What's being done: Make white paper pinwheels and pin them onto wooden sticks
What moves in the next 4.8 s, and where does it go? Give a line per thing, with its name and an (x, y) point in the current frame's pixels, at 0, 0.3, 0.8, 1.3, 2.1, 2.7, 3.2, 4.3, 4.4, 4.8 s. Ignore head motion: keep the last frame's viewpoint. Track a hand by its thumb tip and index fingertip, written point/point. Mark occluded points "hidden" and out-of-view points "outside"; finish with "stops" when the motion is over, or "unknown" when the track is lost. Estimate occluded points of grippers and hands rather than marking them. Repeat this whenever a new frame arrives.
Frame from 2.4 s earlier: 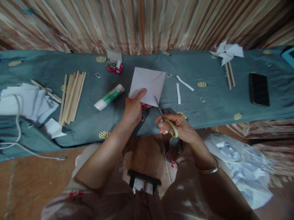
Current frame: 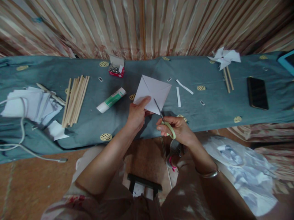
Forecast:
white paper square: (152, 94) (152, 94) (152, 94) (147, 89) (157, 95) (156, 103) stops
green-handled scissors: (164, 121) (164, 121) (164, 121) (166, 123) (188, 101) stops
green and white glue stick: (112, 100) (112, 100) (112, 100) (112, 100) (112, 100) (112, 100) (113, 99) (185, 111) (188, 112) (193, 110)
white glue stick cap: (102, 108) (102, 108) (102, 108) (102, 108) (102, 108) (102, 108) hidden (142, 126) (126, 114) (118, 107)
left hand: (153, 97)/(150, 98) (154, 97)/(150, 99) (153, 98)/(150, 99) (148, 93)/(145, 93) (157, 98)/(153, 98) (157, 108)/(152, 102) (118, 104)/(114, 93) (150, 120)/(152, 120) (137, 113)/(138, 105) (117, 99)/(119, 91)
right hand: (155, 130)/(160, 130) (155, 129)/(159, 130) (155, 128)/(159, 129) (158, 133)/(160, 128) (191, 105)/(192, 101) (191, 105)/(191, 103) (191, 104)/(190, 101) (192, 101)/(176, 110) (200, 100)/(183, 108) (192, 110)/(192, 109)

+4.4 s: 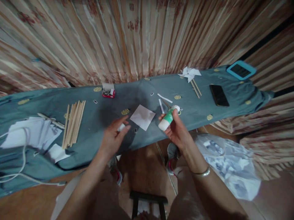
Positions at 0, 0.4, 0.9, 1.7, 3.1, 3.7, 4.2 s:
green and white glue stick: (169, 119) (171, 116) (167, 108) (163, 108) (159, 109) (154, 108) (150, 108)
white glue stick cap: (121, 127) (114, 123) (107, 118) stops
left hand: (130, 125)/(130, 119) (112, 116)/(114, 109) (146, 132)/(148, 122) (147, 132)/(147, 122) (148, 133)/(148, 122) stops
right hand: (173, 108)/(164, 116) (169, 116)/(170, 116) (161, 106)/(163, 109) (156, 107)/(156, 112) (151, 109)/(155, 113) (145, 113)/(151, 113) (142, 114)/(149, 112)

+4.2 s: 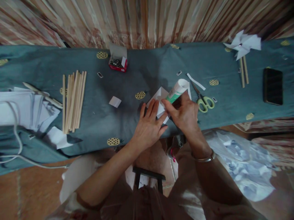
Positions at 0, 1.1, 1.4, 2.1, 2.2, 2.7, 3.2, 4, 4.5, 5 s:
white paper square: (160, 104) (160, 102) (160, 102) (161, 102) (161, 102) (161, 102) (160, 102) (162, 104) (170, 106) (170, 106)
green and white glue stick: (175, 94) (170, 95) (171, 97) (177, 96) (177, 95) (175, 92) (172, 94) (188, 89) (206, 90) (199, 104)
white glue stick cap: (115, 101) (115, 101) (115, 101) (115, 101) (115, 101) (115, 101) (115, 101) (115, 101) (115, 101) (144, 109)
left hand: (165, 126)/(167, 112) (164, 126)/(168, 112) (165, 127)/(167, 112) (165, 126)/(168, 110) (164, 126)/(168, 110) (165, 126)/(168, 111) (164, 125)/(169, 110) (164, 126)/(168, 113) (129, 102)/(120, 83) (144, 113)/(140, 105)
right hand: (163, 100)/(171, 99) (157, 102)/(167, 101) (158, 104)/(167, 102) (164, 104)/(171, 101) (165, 103)/(171, 101) (162, 101)/(169, 98) (160, 102)/(165, 99) (172, 96)/(178, 98) (209, 84)/(201, 89) (201, 100)/(194, 104)

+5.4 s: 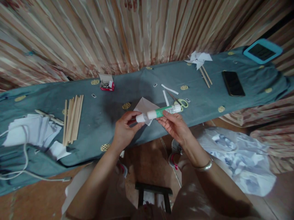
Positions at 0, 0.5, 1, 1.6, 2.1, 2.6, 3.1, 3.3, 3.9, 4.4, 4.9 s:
white paper square: (146, 108) (146, 108) (146, 108) (146, 108) (146, 108) (146, 109) (146, 108) (148, 114) stops
green and white glue stick: (163, 112) (164, 113) (162, 114) (134, 109) (116, 109) stops
white glue stick cap: (141, 118) (146, 117) (147, 119) (123, 116) (106, 116) stops
left hand: (145, 123)/(141, 115) (150, 122)/(146, 114) (151, 123)/(147, 117) (132, 117)/(128, 111) (134, 122)/(133, 113) (144, 123)/(147, 122) (145, 121)/(146, 120) (148, 127)/(149, 125) (147, 128)/(151, 125) stops
right hand: (163, 112)/(161, 113) (164, 113)/(162, 114) (159, 114)/(159, 116) (154, 113)/(152, 112) (156, 122)/(150, 117) (156, 121)/(150, 116) (153, 124)/(151, 117) (152, 125)/(152, 123) (152, 122)/(152, 124) stops

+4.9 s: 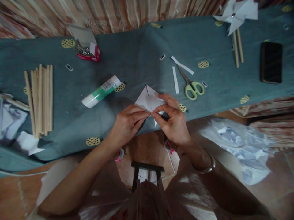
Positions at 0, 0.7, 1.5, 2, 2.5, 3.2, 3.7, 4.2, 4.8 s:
white paper square: (150, 103) (150, 102) (153, 103) (149, 106) (150, 109) (151, 111) (154, 118) (153, 118) (152, 116)
left hand: (147, 117)/(152, 116) (148, 116)/(152, 115) (148, 117)/(151, 115) (139, 112)/(143, 110) (144, 117)/(144, 106) (149, 120)/(151, 119) (149, 127)/(152, 127) (152, 128)/(155, 126) (152, 128)/(155, 127)
right hand: (154, 112)/(153, 115) (157, 112)/(149, 110) (166, 110)/(157, 95) (167, 111)/(158, 105) (162, 115)/(156, 109) (168, 117)/(159, 111) (158, 121)/(157, 121) (157, 119)/(157, 120) (157, 119)/(157, 118)

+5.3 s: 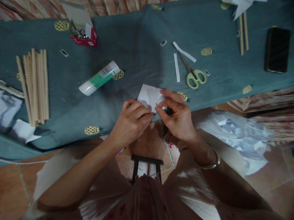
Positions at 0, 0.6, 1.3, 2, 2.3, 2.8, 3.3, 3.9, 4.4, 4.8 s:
left hand: (152, 118)/(154, 119) (152, 116)/(153, 117) (152, 116)/(153, 117) (151, 117)/(152, 118) (151, 115)/(154, 114) (145, 110)/(149, 108) (152, 117)/(155, 114) (149, 119)/(152, 119) (151, 121)/(152, 120) (151, 122)/(152, 120)
right hand: (158, 108)/(157, 110) (157, 108)/(156, 110) (158, 108)/(153, 106) (157, 113)/(147, 107) (160, 110)/(150, 104) (168, 104)/(161, 95) (164, 111)/(158, 102) (168, 116)/(161, 113) (159, 114)/(158, 114) (158, 111)/(156, 112)

